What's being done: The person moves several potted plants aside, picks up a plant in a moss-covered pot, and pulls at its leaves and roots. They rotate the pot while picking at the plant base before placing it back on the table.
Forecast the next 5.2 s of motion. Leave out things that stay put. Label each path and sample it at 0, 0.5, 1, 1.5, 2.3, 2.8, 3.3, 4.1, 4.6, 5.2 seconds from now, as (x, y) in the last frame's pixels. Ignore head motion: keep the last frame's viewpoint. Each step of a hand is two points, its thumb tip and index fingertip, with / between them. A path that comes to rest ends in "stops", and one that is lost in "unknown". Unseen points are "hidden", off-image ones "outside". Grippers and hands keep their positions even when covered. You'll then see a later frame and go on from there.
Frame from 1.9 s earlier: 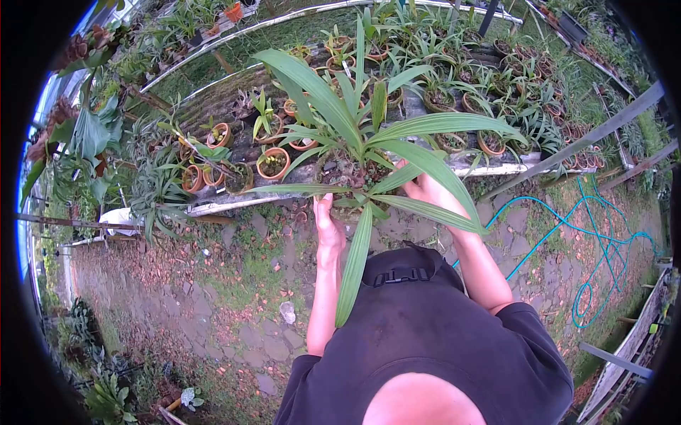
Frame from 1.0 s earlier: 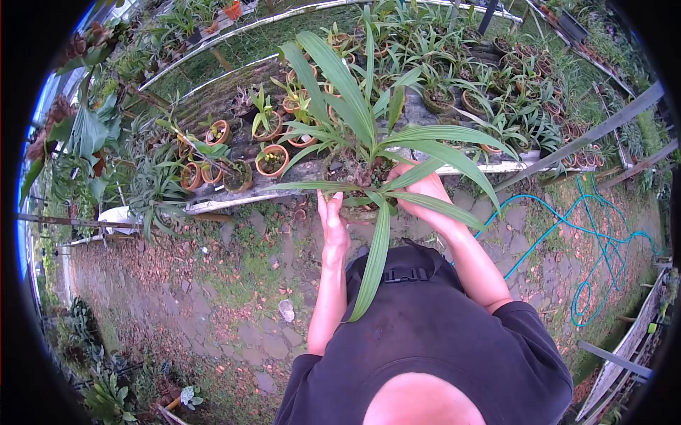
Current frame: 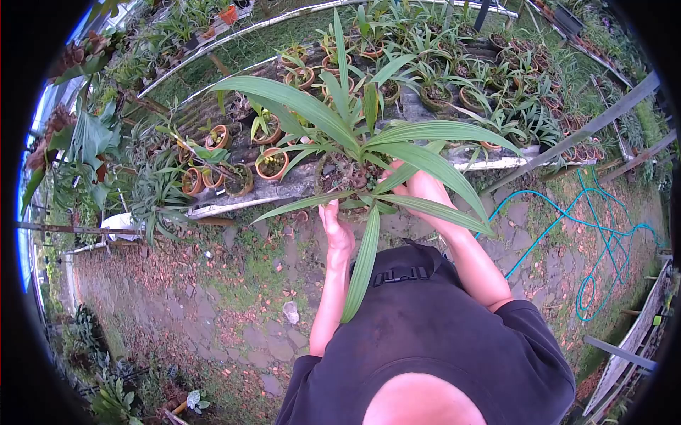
long-leaved plant in a moss-covered pot: (354, 175) (355, 175) (359, 179) (355, 178) (357, 177) (360, 177) (359, 179) (360, 201) stops
left hand: (324, 202)/(334, 190) (326, 199)/(335, 189) (335, 202)/(319, 186) (326, 201)/(336, 192) (332, 198)/(345, 190) (335, 201)/(345, 190) (336, 201)/(346, 196) (324, 208)/(341, 194) stops
right hand: (386, 181)/(391, 178) (401, 189)/(400, 180) (395, 196)/(396, 188) (397, 184)/(396, 171) (403, 173)/(403, 174) (396, 148)/(391, 147) (408, 152)/(404, 150) (392, 184)/(396, 179) (396, 190)/(392, 184) (407, 194)/(408, 185)

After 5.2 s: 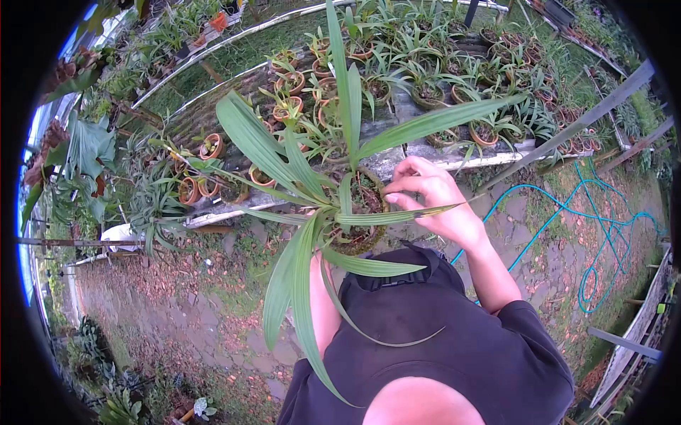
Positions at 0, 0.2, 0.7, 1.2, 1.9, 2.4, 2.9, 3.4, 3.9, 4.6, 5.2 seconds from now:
long-leaved plant in a moss-covered pot: (348, 208) (353, 209) (359, 211) (370, 211) (378, 217) (378, 224) (365, 223) (345, 213) stops
left hand: (314, 214)/(329, 202) (314, 214)/(329, 203) (320, 210)/(332, 204) (333, 212)/(341, 196) (343, 213)/(343, 192) (344, 215)/(349, 193) (328, 212)/(342, 203) (311, 208)/(325, 202) (318, 219)/(323, 206) (312, 213)/(325, 206) unknown
right hand: (395, 200)/(396, 191) (384, 200)/(386, 192) (386, 178)/(384, 167) (385, 160)/(381, 150) (369, 141)/(365, 122) (369, 194)/(367, 186) (414, 108)/(416, 95) (399, 195)/(399, 185) (382, 200)/(380, 192) (426, 188)/(425, 175) (378, 203)/(382, 192)

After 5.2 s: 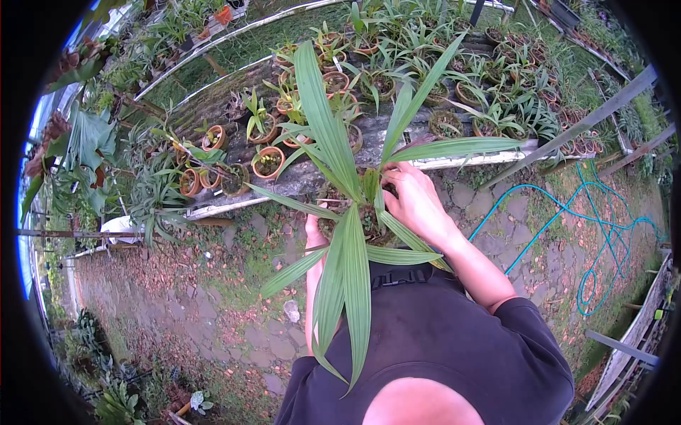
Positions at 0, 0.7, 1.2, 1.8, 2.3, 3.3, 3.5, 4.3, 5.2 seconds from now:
right hand: (383, 195)/(386, 185) (386, 198)/(384, 189) (393, 197)/(395, 194) (408, 194)/(412, 188) (393, 193)/(395, 186) (386, 196)/(386, 183) (387, 196)/(390, 188) (398, 202)/(405, 200) (387, 198)/(385, 186)

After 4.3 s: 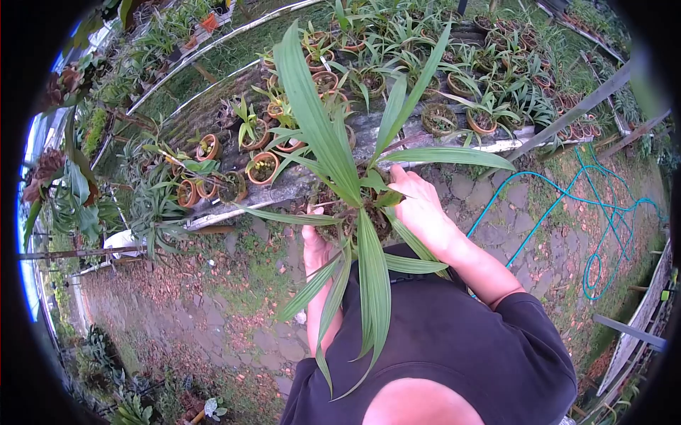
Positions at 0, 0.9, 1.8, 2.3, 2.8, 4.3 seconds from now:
left hand: (316, 214)/(322, 203) (314, 209)/(319, 196) (315, 214)/(318, 199) (314, 214)/(317, 198) (317, 211)/(319, 194) (325, 208)/(323, 189)
right hand: (391, 203)/(398, 201) (378, 201)/(375, 189) (370, 208)/(370, 200) (385, 201)/(388, 194) (382, 203)/(377, 194) (384, 186)/(389, 176)

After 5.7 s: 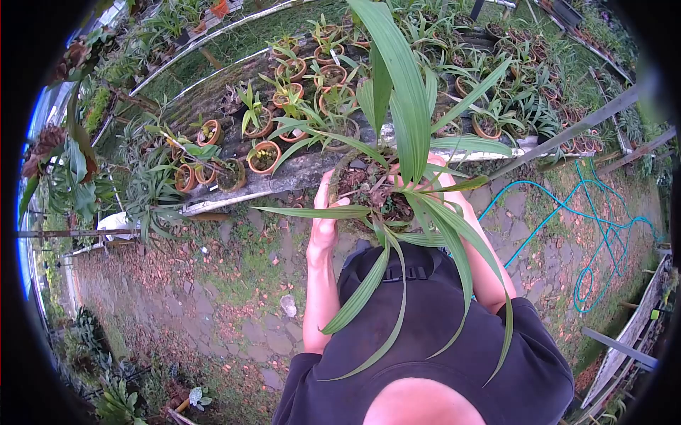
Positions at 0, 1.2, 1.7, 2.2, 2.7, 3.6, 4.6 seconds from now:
long-leaved plant in a moss-covered pot: (376, 192) (376, 192) (376, 193) (376, 195) (362, 197) (360, 183) (356, 180)
left hand: (342, 201)/(332, 167) (340, 204)/(329, 172) (339, 202)/(331, 169) (342, 205)/(334, 172) (320, 200)/(327, 187) (322, 190)/(332, 183) (313, 190)/(320, 183)
right hand: (399, 185)/(396, 168) (404, 183)/(403, 172) (412, 186)/(409, 177) (404, 191)/(402, 183) (444, 179)/(448, 179) (397, 197)/(399, 178) (434, 169)/(431, 163)

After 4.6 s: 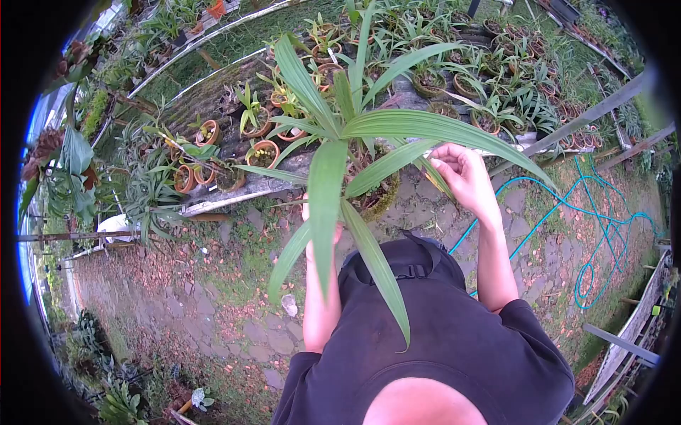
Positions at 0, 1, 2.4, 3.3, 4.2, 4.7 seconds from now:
left hand: (312, 188)/(320, 181) (347, 198)/(312, 175) (346, 204)/(311, 179) (337, 206)/(313, 181) (353, 204)/(311, 181) (329, 210)/(303, 195)
right hand: (434, 165)/(431, 159) (380, 174)/(389, 164) (390, 186)/(382, 169) (382, 178)/(378, 161) (389, 186)/(395, 159) (439, 174)/(441, 161)

